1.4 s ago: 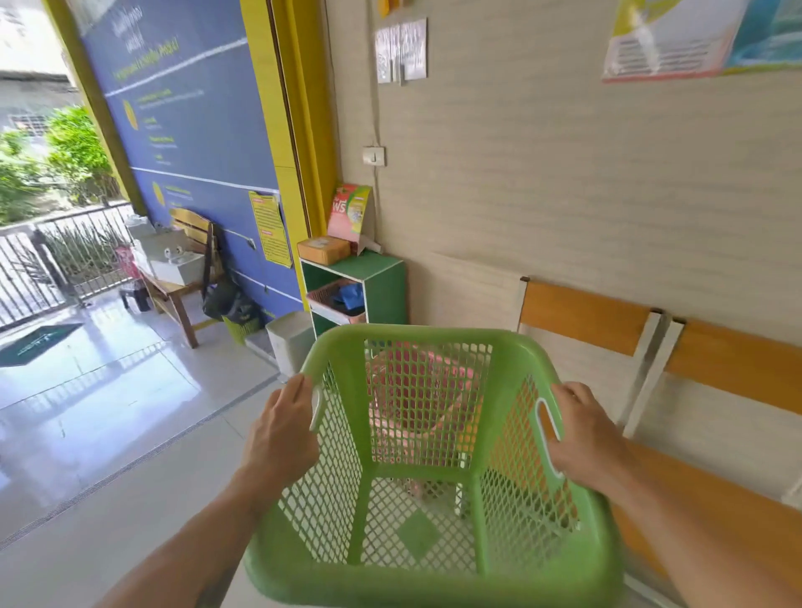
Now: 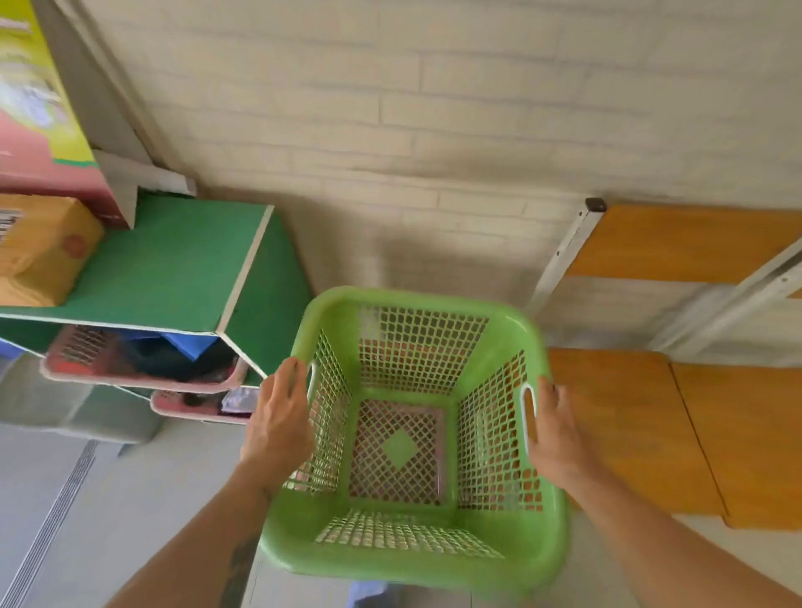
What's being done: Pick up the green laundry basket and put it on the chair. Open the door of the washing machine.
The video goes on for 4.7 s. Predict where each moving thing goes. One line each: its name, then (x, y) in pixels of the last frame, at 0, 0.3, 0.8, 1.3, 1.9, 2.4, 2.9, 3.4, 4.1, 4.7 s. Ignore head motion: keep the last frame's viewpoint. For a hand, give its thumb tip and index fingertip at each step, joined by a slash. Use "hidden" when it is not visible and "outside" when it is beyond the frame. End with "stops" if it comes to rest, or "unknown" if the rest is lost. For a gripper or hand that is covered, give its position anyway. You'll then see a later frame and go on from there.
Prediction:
left hand: (281, 431)/(300, 375) (293, 437)/(309, 386) (329, 410)/(345, 381) (685, 546)/(695, 505) unknown
right hand: (531, 445)/(536, 378) (507, 454)/(510, 381) (513, 449)/(526, 404) outside unknown

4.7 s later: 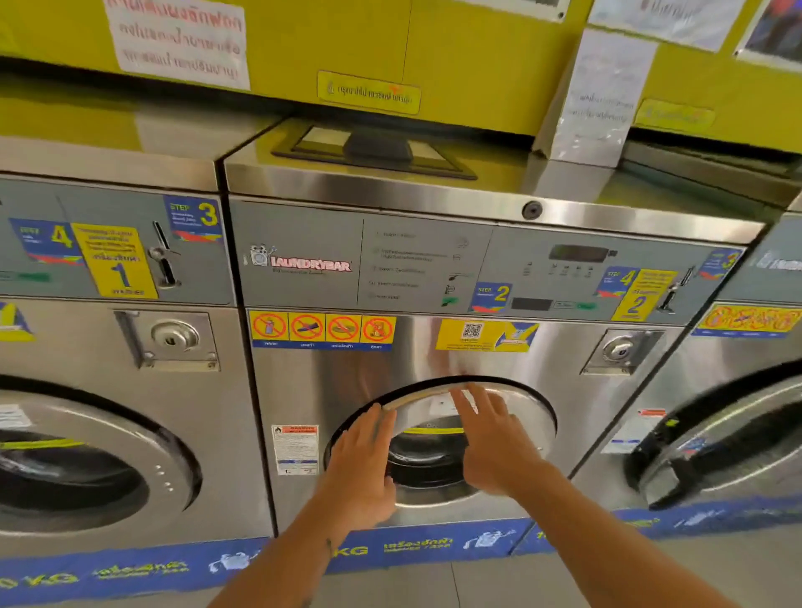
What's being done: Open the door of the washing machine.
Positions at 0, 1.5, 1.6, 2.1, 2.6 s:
round washing machine door: (439, 445) (575, 591) (603, 594) (628, 548) (644, 531)
left hand: (391, 473)/(392, 404) outside/(691, 600) (640, 602)/(718, 596) (721, 574)/outside (800, 531)/outside
right hand: (468, 458)/(454, 385) outside outside outside outside

